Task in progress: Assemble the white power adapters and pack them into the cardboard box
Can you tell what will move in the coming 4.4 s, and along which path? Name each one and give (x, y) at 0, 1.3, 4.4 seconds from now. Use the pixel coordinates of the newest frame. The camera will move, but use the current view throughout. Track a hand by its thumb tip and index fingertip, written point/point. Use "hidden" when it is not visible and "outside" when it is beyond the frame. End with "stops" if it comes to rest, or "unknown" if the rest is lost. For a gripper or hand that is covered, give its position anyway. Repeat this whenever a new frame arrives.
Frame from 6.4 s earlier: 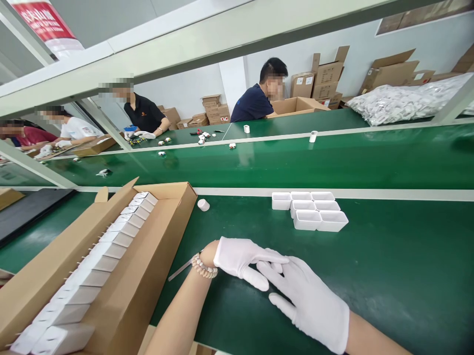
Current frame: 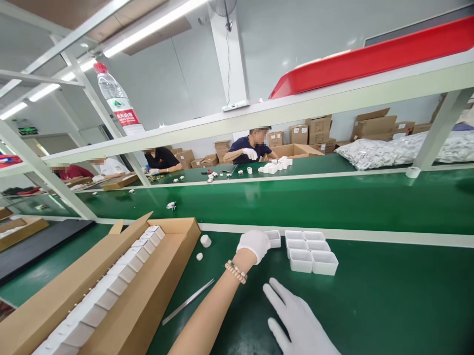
white plastic adapter shell: (273, 239) (289, 313) (283, 308)
circuit board with wired white plug cover: (171, 206) (171, 206) (251, 218)
left hand: (272, 248)/(269, 244) (255, 291)/(258, 303) (241, 204)/(241, 205)
right hand: (274, 318)/(263, 287) (279, 311)/(281, 300) (270, 312)/(271, 282)

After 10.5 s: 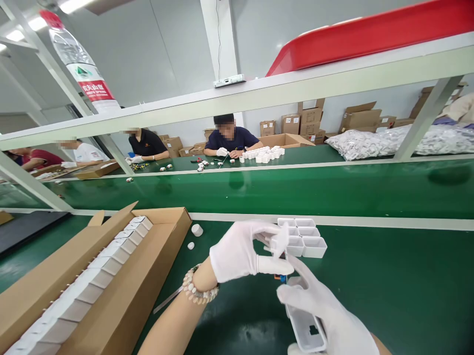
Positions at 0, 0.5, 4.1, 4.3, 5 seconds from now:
white plastic adapter shell: (307, 325) (304, 315) (305, 306) (305, 296) (307, 300)
circuit board with wired white plug cover: (280, 256) hidden hidden hidden (305, 310)
right hand: (286, 317)/(277, 281) (289, 314)/(281, 300) (287, 297)/(294, 270) (282, 300)/(287, 259) (281, 301)/(288, 259)

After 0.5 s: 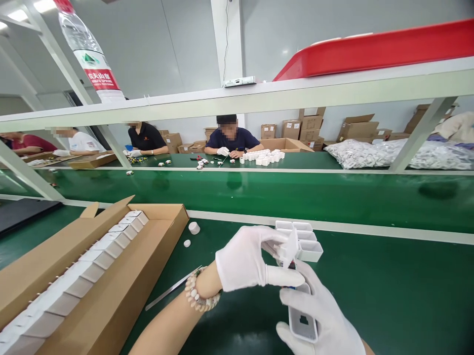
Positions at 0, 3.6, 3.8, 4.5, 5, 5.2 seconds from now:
white plastic adapter shell: (302, 316) (303, 307) (303, 297) (306, 300) (289, 291) (275, 281)
circuit board with wired white plug cover: hidden hidden hidden (304, 311) (286, 301) (283, 300)
right hand: (287, 314)/(280, 300) (285, 298)/(294, 272) (280, 300)/(287, 260) (279, 301)/(288, 259) (272, 306)/(279, 255) (281, 312)/(271, 252)

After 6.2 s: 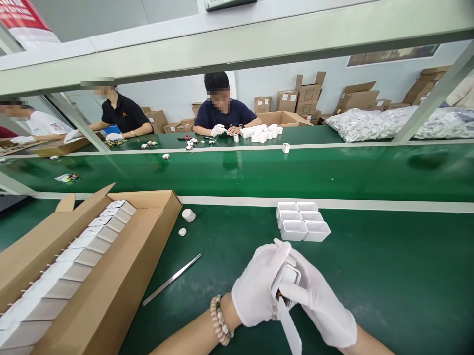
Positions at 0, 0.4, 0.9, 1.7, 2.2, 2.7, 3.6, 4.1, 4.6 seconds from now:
white plastic adapter shell: (287, 280) (289, 284) (287, 275) (284, 281) (285, 274) (277, 268) (280, 278) (281, 276) (286, 289)
circuit board with wired white plug cover: (285, 301) (285, 307) (276, 282) (269, 288) (274, 282) (277, 286) (281, 299) (277, 290) (281, 310)
left hand: (298, 297)/(297, 253) (291, 311)/(297, 280) (298, 307)/(284, 242) (285, 272)/(287, 254) (302, 305)/(289, 249) (280, 267)/(276, 265) (293, 281)/(283, 278) (290, 283)/(292, 269) (305, 312)/(306, 308)
right hand: (279, 280)/(275, 241) (280, 295)/(268, 249) (280, 278)/(267, 245) (273, 285)/(269, 267) (276, 271)/(271, 260) (290, 267)/(287, 257) (288, 274)/(282, 254) (290, 282)/(276, 251) (279, 299)/(266, 261)

